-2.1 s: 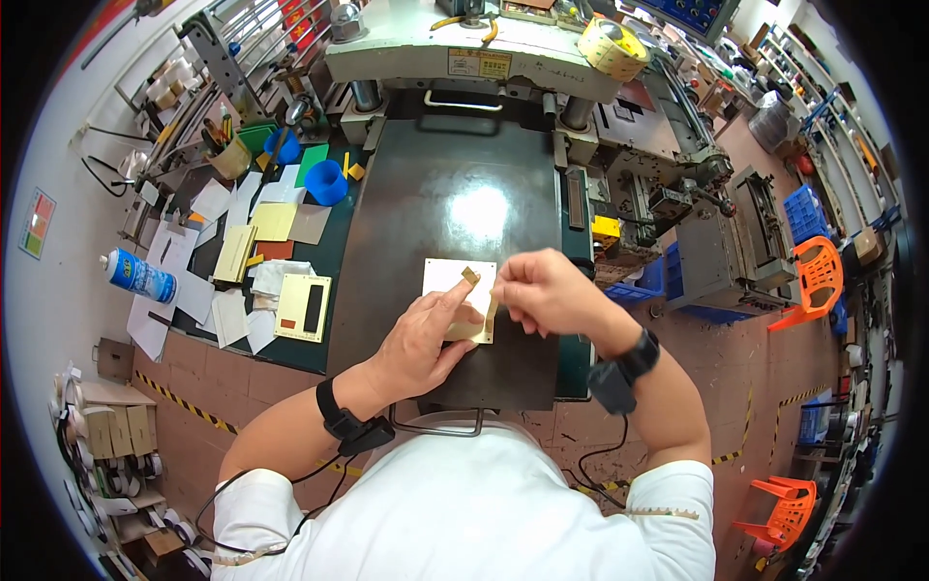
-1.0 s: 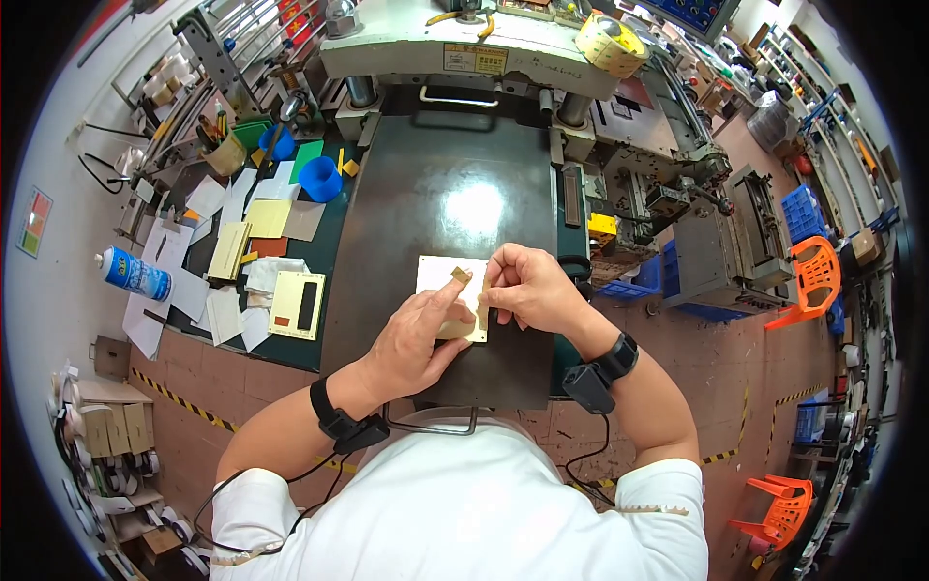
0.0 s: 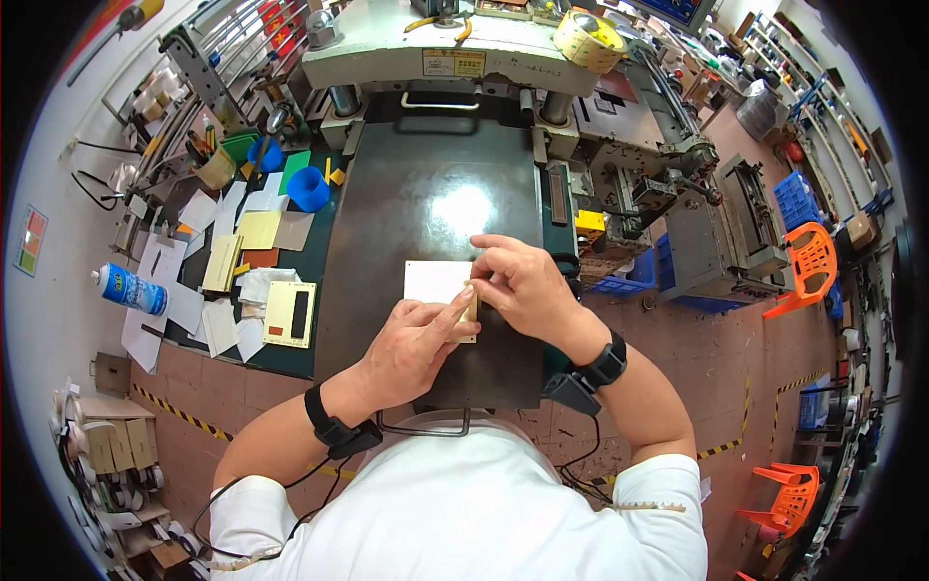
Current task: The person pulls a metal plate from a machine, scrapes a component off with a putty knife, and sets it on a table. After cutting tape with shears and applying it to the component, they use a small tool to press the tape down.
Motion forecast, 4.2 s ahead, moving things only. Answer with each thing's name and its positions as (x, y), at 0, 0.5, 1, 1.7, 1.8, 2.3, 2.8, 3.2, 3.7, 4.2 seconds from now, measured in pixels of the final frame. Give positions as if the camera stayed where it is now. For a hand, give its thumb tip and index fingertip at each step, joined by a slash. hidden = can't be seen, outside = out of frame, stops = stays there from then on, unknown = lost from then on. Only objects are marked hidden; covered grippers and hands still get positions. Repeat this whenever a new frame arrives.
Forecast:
tan tape strip: (462, 299) (454, 302) (454, 301) (445, 287) (445, 285) (406, 244) (409, 263) (444, 320) (457, 321) (430, 264)
left hand: (449, 342)/(475, 293) (452, 342)/(470, 288) (451, 342)/(468, 288) (450, 340)/(457, 273) (450, 339)/(454, 270) (443, 335)/(432, 259) (416, 354)/(432, 287) (432, 341)/(449, 317) (448, 328)/(454, 342) (439, 325)/(451, 284)
right hand: (476, 283)/(480, 274) (476, 277)/(478, 272) (476, 279)/(478, 274) (491, 302)/(495, 295) (496, 314)/(500, 309) (502, 323)/(504, 325) (454, 291)/(445, 294) (464, 299)/(454, 298) (475, 299)/(464, 300) (462, 292)/(445, 288)

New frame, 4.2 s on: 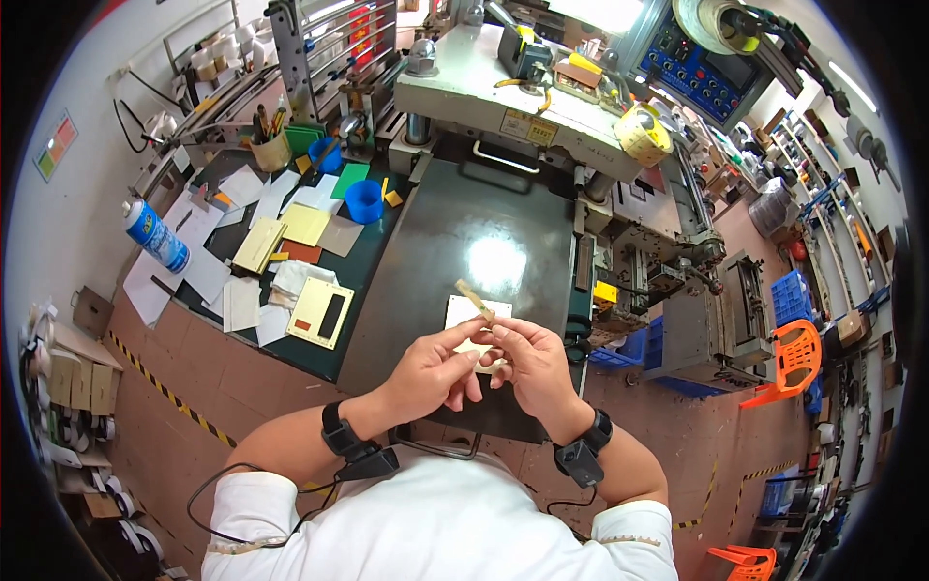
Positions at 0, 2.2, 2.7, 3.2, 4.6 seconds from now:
tan tape strip: (475, 299) (450, 331) stops
left hand: (474, 354)/(489, 321) (452, 370)/(430, 304) (454, 369)/(434, 303) (455, 369)/(443, 311) (453, 374)/(453, 359)
right hand: (497, 330)/(481, 324) (457, 306)/(461, 318) (457, 305)/(463, 317) unknown

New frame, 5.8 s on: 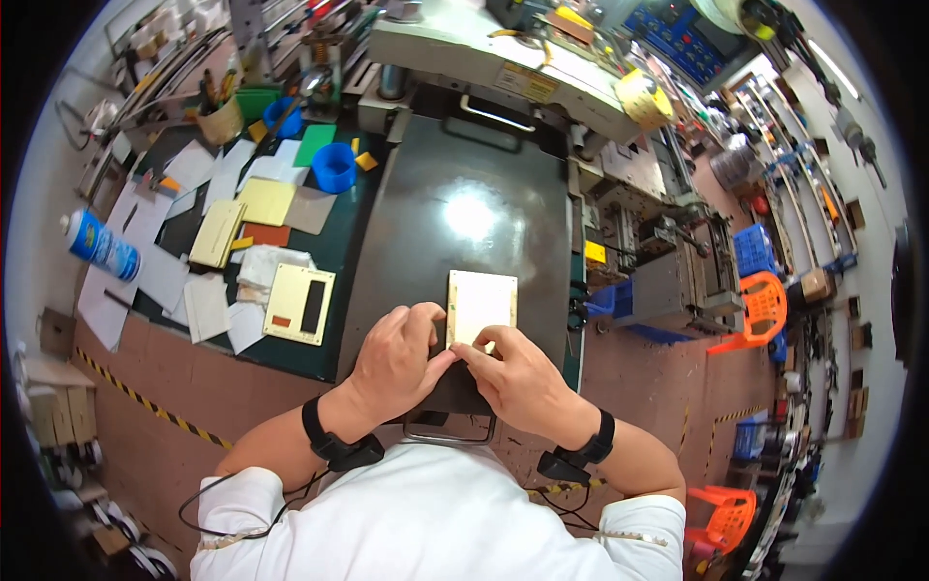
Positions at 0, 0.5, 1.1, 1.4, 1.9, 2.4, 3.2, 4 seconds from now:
cream square plate: (482, 309) (479, 314) (500, 351) (505, 352) (501, 359) (495, 357) stops
tan tape strip: (512, 309) (509, 318) (525, 356) (526, 362) stops
small dark metal blade: hidden (569, 332) (577, 402) (533, 412) (503, 406) stops
left hand: (448, 357)/(446, 307) (459, 354)/(471, 272) (496, 390)/(524, 322) (494, 394)/(528, 354) (485, 396)/(529, 367) (478, 399)/(524, 372) (478, 399)/(525, 375) (477, 398)/(524, 385)
right hand: (483, 375)/(463, 346) (564, 341)/(575, 340) (575, 412)/(569, 408) (530, 425)/(524, 418) (507, 415)/(502, 414) (507, 410)/(500, 410) (503, 411)/(495, 413) (515, 414)/(506, 412)

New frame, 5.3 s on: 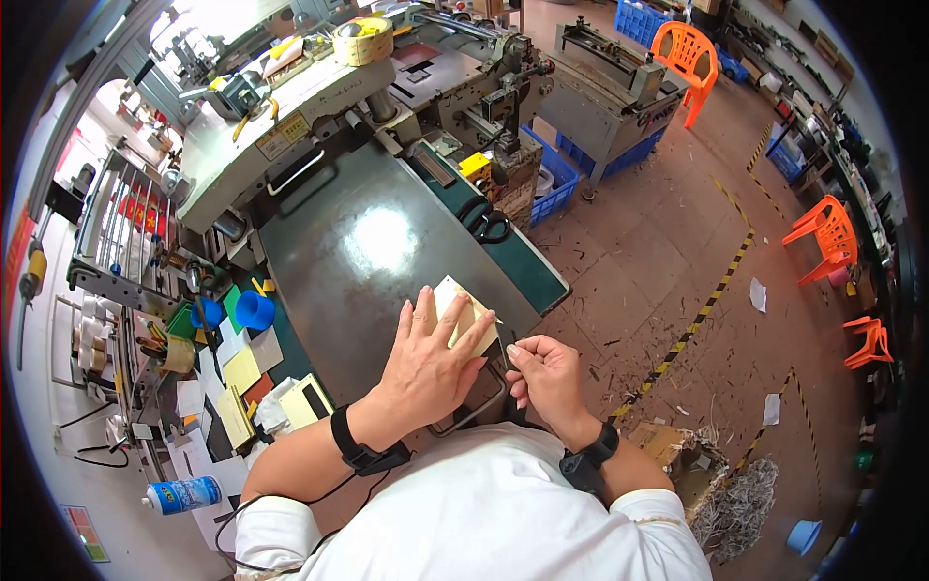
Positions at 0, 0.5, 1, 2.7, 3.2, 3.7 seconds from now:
small dark metal blade: (505, 343) (502, 335) (493, 352) (474, 366) stops
left hand: (476, 362)/(490, 315) (473, 359)/(483, 303) (466, 287)/(467, 275) unknown
right hand: (512, 347)/(507, 351) (509, 325)/(503, 328) (504, 358)/(502, 363) (496, 369)/(489, 364) (492, 368)/(485, 364) (488, 348)/(478, 346)

